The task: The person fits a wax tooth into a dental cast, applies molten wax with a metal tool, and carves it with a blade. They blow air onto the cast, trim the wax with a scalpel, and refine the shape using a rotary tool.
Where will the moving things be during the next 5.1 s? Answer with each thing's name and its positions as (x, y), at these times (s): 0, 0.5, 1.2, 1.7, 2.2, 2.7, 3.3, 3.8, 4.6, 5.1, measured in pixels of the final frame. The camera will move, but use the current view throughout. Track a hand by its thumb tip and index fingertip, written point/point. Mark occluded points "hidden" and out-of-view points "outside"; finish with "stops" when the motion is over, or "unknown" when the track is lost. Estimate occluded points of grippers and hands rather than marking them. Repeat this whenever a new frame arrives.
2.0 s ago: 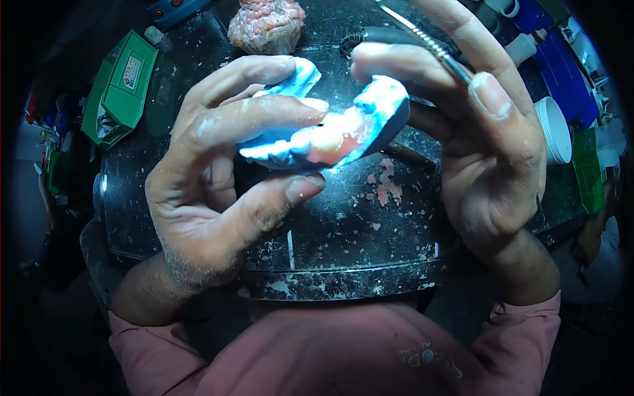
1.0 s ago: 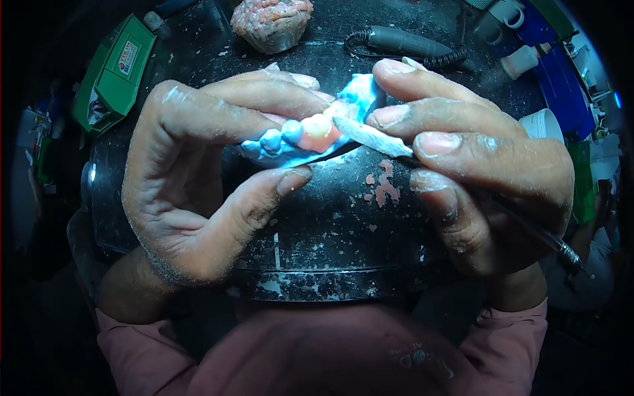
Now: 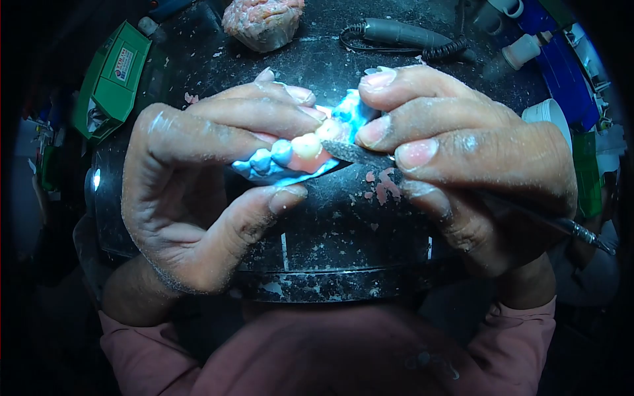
blue dental cast with pink wax: (310, 147) (313, 148) (313, 147) (314, 138) (317, 131) (321, 129) (322, 132) (324, 139) (307, 130) (311, 135)
double-ended metal wax carver: (475, 193) (480, 197) (476, 204) (470, 207) (460, 234) (465, 230) (470, 234) (488, 223) (504, 169) (494, 177)
left hand: (290, 216)/(267, 159) (296, 230)/(265, 166) (294, 232)/(262, 168) (301, 222)/(261, 158) (311, 223)/(272, 168) (312, 222)/(271, 169) (311, 217)/(277, 167) (310, 222)/(278, 164) (293, 184)/(273, 153) (294, 192)/(274, 165)
right hand: (410, 208)/(405, 174) (430, 210)/(429, 169) (408, 214)/(401, 179) (394, 230)/(409, 178) (382, 233)/(407, 184) (390, 239)/(420, 179) (393, 233)/(420, 179) (397, 220)/(424, 160) (437, 173)/(433, 120) (424, 165)/(420, 121)

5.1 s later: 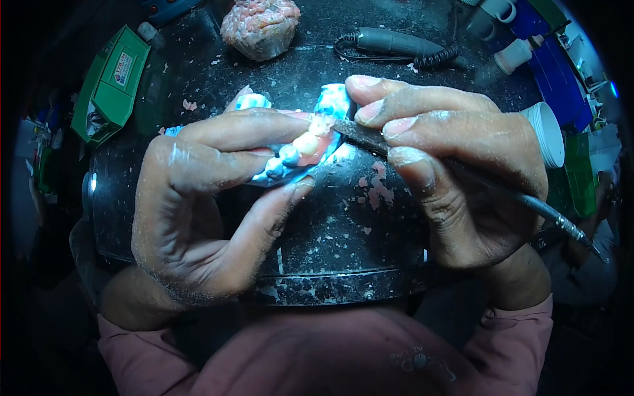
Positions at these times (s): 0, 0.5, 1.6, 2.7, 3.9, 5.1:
blue dental cast with pink wax: (307, 142) (309, 144) (312, 148) (319, 151) (312, 137) (208, 101)
double-ended metal wax carver: (477, 176) (480, 174) (474, 178) (483, 165) (483, 182) (540, 23)
left hand: (291, 196)/(273, 169) (289, 196)/(267, 166) (300, 206)/(271, 171) (305, 211)/(280, 177) (275, 184)/(276, 165) (202, 142)/(207, 109)
right hand: (411, 168)/(406, 127) (419, 175)/(414, 129) (417, 197)/(394, 152) (445, 187)/(423, 119) (411, 167)/(397, 128) (531, 23)/(485, 16)

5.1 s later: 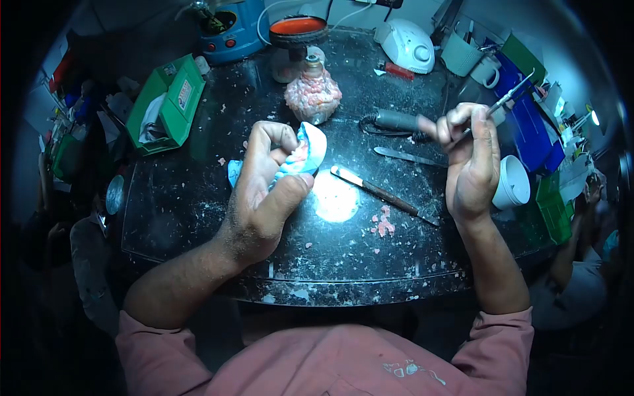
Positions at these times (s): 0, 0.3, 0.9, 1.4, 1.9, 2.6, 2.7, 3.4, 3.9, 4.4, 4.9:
blue dental cast with pink wax: (307, 153) (302, 145) (297, 155) (298, 147) (297, 156) (317, 165) (319, 165) (314, 161) (311, 164) stops
double-ended metal wax carver: (487, 112) (417, 12) (379, 10) (376, 41) (372, 43) (378, 42) (379, 42) (408, 117) (357, 71) stops
red lighter: (399, 70) (399, 70) (399, 70) (399, 70) (399, 70) (399, 70) (399, 70) (399, 70) (384, 74) (359, 81) (375, 74)
left hand: (305, 176)/(300, 157) (302, 156)/(306, 117) (314, 164)/(306, 137) (312, 166)/(310, 131) (304, 168)/(312, 129) (276, 147)/(326, 130) (264, 139)/(330, 129) (264, 130)/(330, 137) (269, 133)/(333, 140) (269, 117)/(324, 139) (297, 140)/(326, 145)
right hand: (483, 113)/(455, 113) (412, 18)/(394, 16) (372, 19)/(363, 16) (370, 45)/(361, 44) (367, 42)/(359, 37) (371, 43)/(358, 38) (371, 43)/(358, 38) (386, 86)/(410, 104) (390, 48)/(392, 42) (349, 60)/(336, 57) (370, 57)/(372, 58)

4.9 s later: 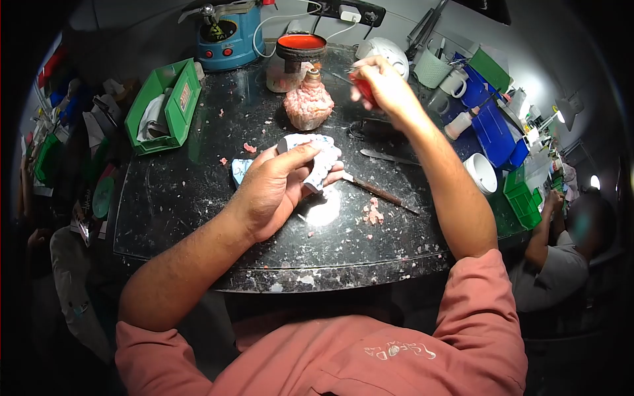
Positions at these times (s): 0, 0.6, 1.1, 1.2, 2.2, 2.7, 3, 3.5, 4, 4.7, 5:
blue dental cast with pink wax: (314, 158) (319, 150) (321, 141) (322, 141) (310, 132) (302, 141) stops
double-ended metal wax carver: (345, 80) (353, 84) (380, 58) (381, 59) (382, 62) (384, 61) (385, 63) (388, 68) (369, 96) (370, 101) (364, 96)
left hand: (308, 137)/(327, 144) (297, 136)/(330, 144) (328, 159)/(319, 127) (334, 169)/(320, 126) (297, 147)/(316, 117) (325, 167)/(322, 130) (326, 170)/(322, 133) (328, 170)/(327, 131) (333, 171)/(328, 126) stops
right hand: (359, 72)/(359, 73) (347, 84)/(355, 76) (376, 52)/(367, 53) (373, 56)/(364, 52) (372, 62)/(363, 56) (372, 61)/(365, 55) unknown

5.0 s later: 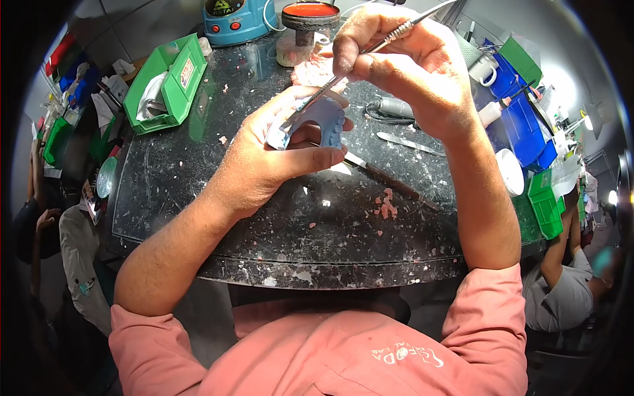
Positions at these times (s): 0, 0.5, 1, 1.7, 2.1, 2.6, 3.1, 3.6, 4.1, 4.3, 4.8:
blue dental cast with pink wax: (309, 121) (310, 122) (309, 122) (317, 135) (317, 143) (303, 129) (293, 100) (289, 84) (297, 92) (296, 98) (289, 104)
double-ended metal wax carver: (369, 54) (382, 48) (421, 36) (439, 104) (438, 102) outside (386, 2) (395, 24) stops
left hand: (336, 159)/(337, 101) (337, 160)/(337, 100) (340, 165)/(337, 94) (334, 200)/(340, 104) (347, 200)/(334, 88) (270, 109)/(317, 119) (258, 93)/(295, 89) (280, 103)/(287, 79) (319, 143)/(287, 83) (327, 150)/(292, 94) (332, 140)/(297, 96)
right hand: (361, 61)/(341, 52) (394, 48)/(374, 39) (482, 45)/(450, 30) (469, 103)/(444, 96) (462, 106)/(445, 94) outside outside (407, 19)/(391, 19) (403, 22)/(389, 18) stops

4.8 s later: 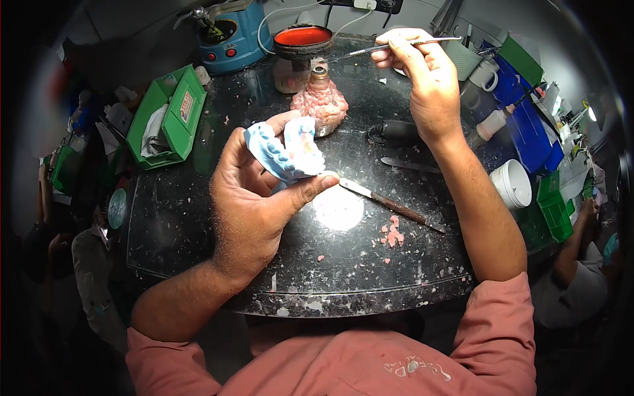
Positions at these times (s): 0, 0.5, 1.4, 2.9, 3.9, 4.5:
blue dental cast with pink wax: (286, 150) (278, 147) (278, 147) (275, 136) (268, 129) (267, 131)
double-ended metal wax carver: (392, 46) (377, 70) (373, 74) (382, 38) (361, 68) (360, 68)
left hand: (331, 184)/(294, 142) (326, 178)/(291, 125) (325, 181)/(287, 120) (313, 170)/(263, 93) (306, 162)/(253, 82) (306, 165)/(253, 86)
right hand: (397, 44)/(383, 41) (393, 58)/(367, 59) (389, 62)/(366, 61) (406, 34)/(385, 35) (373, 55)/(358, 57) (371, 54)/(360, 55)

